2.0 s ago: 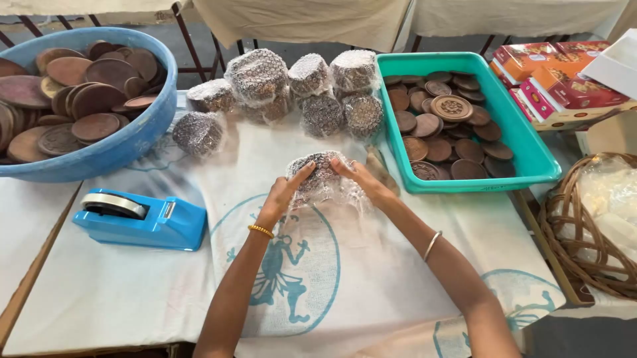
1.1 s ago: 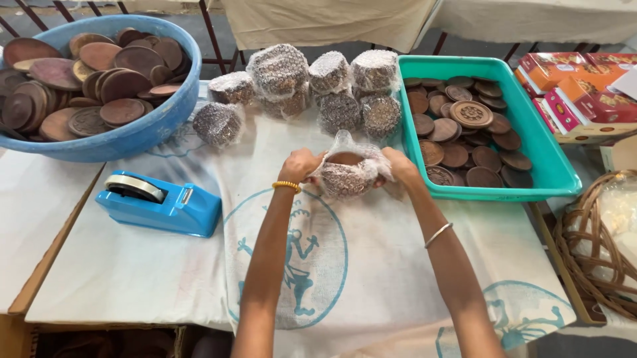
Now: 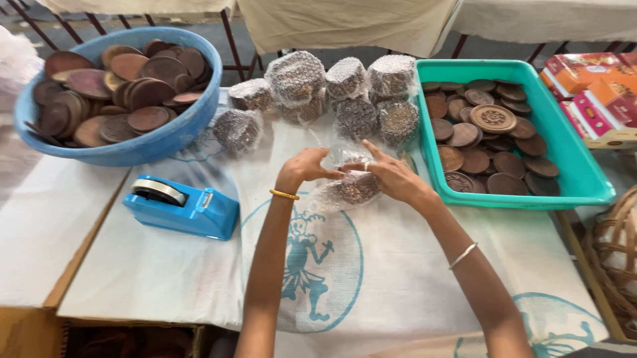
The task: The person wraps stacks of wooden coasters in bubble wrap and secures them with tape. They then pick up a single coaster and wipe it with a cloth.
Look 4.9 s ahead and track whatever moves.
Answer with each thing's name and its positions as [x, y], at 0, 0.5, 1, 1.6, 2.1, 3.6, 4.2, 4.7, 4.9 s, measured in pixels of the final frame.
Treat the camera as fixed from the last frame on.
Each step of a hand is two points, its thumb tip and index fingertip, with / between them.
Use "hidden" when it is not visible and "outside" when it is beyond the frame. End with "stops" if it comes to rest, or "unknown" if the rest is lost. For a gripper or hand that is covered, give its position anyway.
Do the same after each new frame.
bubble wrap sheet: [350, 179] [347, 181] [351, 167] [356, 164] [359, 169] [363, 168] [372, 168] stops
left hand: [342, 182]/[327, 151] [338, 158]/[323, 164] [325, 151]/[321, 147] [341, 163]/[328, 149] [347, 153]/[302, 130] [336, 158]/[332, 162] [352, 158]/[356, 169] [347, 182]/[357, 169] [353, 174]/[355, 166]
right hand: [383, 176]/[346, 164] [359, 196]/[363, 174] [365, 161]/[380, 154] [359, 164]/[383, 138] [343, 184]/[359, 137] [376, 166]/[377, 165] [370, 170]/[372, 167] stops

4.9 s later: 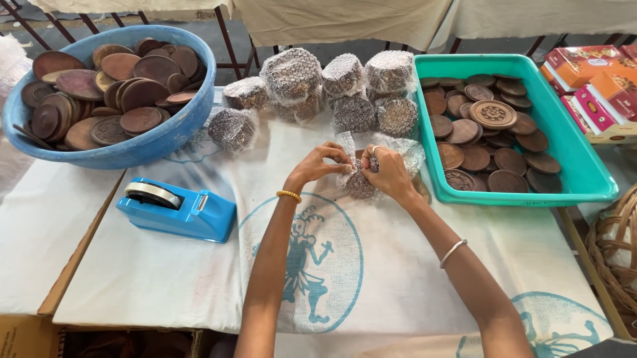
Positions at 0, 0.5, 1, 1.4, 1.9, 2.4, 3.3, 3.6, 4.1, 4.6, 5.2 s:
left hand: [349, 171]/[350, 164] [350, 158]/[345, 155] [335, 184]/[334, 164] [326, 186]/[328, 174] [321, 187]/[323, 177] [320, 184]/[325, 176] [346, 186]/[347, 150] [344, 174]/[348, 161] [351, 177]/[359, 170] [353, 178]/[357, 168] [357, 176]/[358, 163]
right hand: [365, 167]/[367, 164] [348, 194]/[371, 145] [358, 159]/[360, 158] [357, 197]/[360, 146] [354, 197]/[358, 150] [352, 187]/[361, 149] [361, 172]/[378, 149] [361, 173]/[378, 149] [366, 174]/[374, 148] [361, 178]/[376, 152] [358, 187]/[376, 143]

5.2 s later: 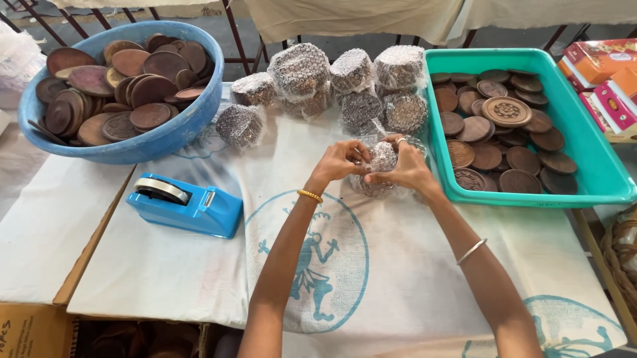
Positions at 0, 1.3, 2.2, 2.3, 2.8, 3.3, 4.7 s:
left hand: [366, 173]/[367, 159] [366, 175]/[363, 148] [362, 169]/[356, 147] [364, 169]/[357, 148] [364, 169]/[361, 149] [370, 165]/[369, 142] [353, 148]/[331, 137]
right hand: [367, 183]/[386, 139] [364, 186]/[374, 147] [366, 178]/[370, 150] [367, 176]/[376, 146] [369, 180]/[374, 151] [371, 177]/[375, 147] [373, 171]/[377, 151]

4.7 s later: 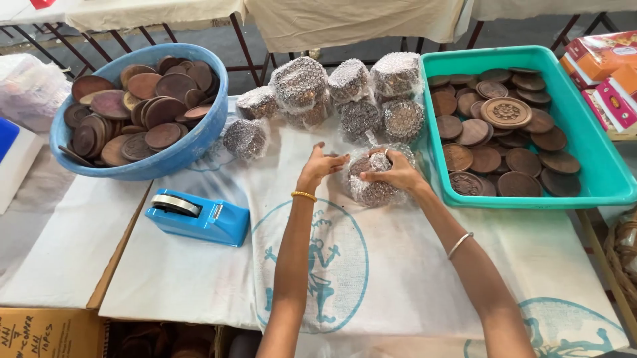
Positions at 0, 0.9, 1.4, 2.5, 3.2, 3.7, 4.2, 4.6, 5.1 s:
stack of wooden coasters: [374, 184] [373, 187] [373, 186] [372, 185] [371, 189] [372, 189] [372, 188] [372, 187] [360, 184]
bubble wrap sheet: [375, 177] [374, 180] [373, 180] [372, 178] [370, 181] [369, 181] [367, 181] [369, 181] [361, 173]
left hand: [344, 155]/[325, 144] [359, 167]/[351, 161] [357, 166]/[343, 157] [339, 145]/[330, 155] [347, 162]/[347, 166] [338, 154]/[341, 157] [332, 150]/[334, 154] [343, 171]/[335, 161] [346, 161]/[343, 153]

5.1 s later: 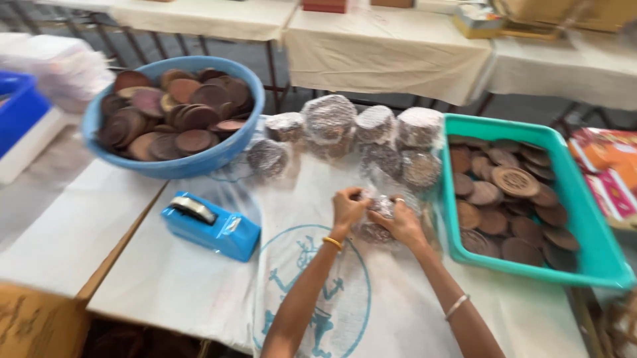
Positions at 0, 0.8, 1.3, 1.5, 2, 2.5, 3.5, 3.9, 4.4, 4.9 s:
left hand: [368, 198]/[366, 190] [382, 208]/[383, 202] [384, 212]/[384, 199] [386, 209]/[387, 197] [383, 204]/[385, 197] [378, 199]/[386, 191] [374, 196]/[381, 188] [370, 194]/[376, 189] stops
right hand: [368, 215]/[394, 199] [372, 217]/[398, 202] [372, 218]/[400, 204] [371, 215]/[400, 200] [370, 211]/[419, 180] [375, 208]/[389, 198] [386, 207]/[399, 172] [405, 218]/[411, 201] [396, 187]/[408, 190] [403, 205]/[408, 203]

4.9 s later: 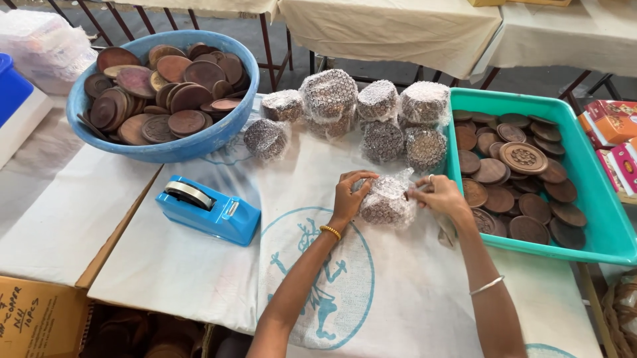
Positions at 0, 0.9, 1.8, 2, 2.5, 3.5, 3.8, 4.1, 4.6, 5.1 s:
left hand: [369, 182]/[375, 176] [373, 181]/[374, 177] [384, 184]/[383, 184] [390, 193]/[384, 183] [382, 191]/[378, 182] [385, 195]/[381, 165] [389, 193]/[389, 173] [385, 192]/[386, 176] [385, 193]/[390, 172] [384, 194]/[385, 177]
right hand: [408, 194]/[414, 192] [405, 202]/[409, 175] [389, 192]/[395, 174] [389, 192]/[396, 175] [409, 187]/[410, 177] [392, 190]/[399, 181] [400, 188]/[399, 182] [395, 186]/[399, 179] [392, 189]/[402, 168] [391, 192]/[394, 175]

